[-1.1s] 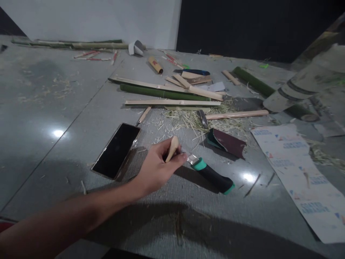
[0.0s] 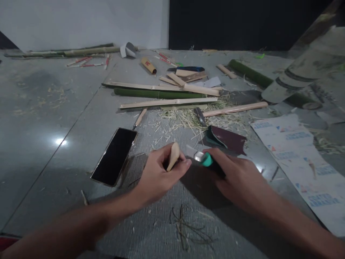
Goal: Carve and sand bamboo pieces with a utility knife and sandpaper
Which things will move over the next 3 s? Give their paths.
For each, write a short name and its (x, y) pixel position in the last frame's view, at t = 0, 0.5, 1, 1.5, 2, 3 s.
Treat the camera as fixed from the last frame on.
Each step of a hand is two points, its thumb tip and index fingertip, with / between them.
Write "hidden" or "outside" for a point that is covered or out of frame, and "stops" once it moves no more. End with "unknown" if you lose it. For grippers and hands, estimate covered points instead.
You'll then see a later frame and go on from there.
small carved bamboo piece: (174, 155) (178, 157) (186, 166) (184, 163) (181, 162) (178, 162)
green and black utility knife: (210, 162) (217, 170) (217, 182) (215, 177) (218, 178) (222, 176)
left hand: (191, 159)/(179, 165) (200, 174)/(179, 167) (211, 203)/(191, 178) (211, 185)/(190, 180) (209, 182)/(184, 175) (206, 180)/(181, 175)
right hand: (210, 167)/(202, 159) (209, 174)/(206, 163) (210, 185)/(204, 171) (208, 178)/(205, 166) (212, 179)/(205, 165) (214, 180)/(209, 163)

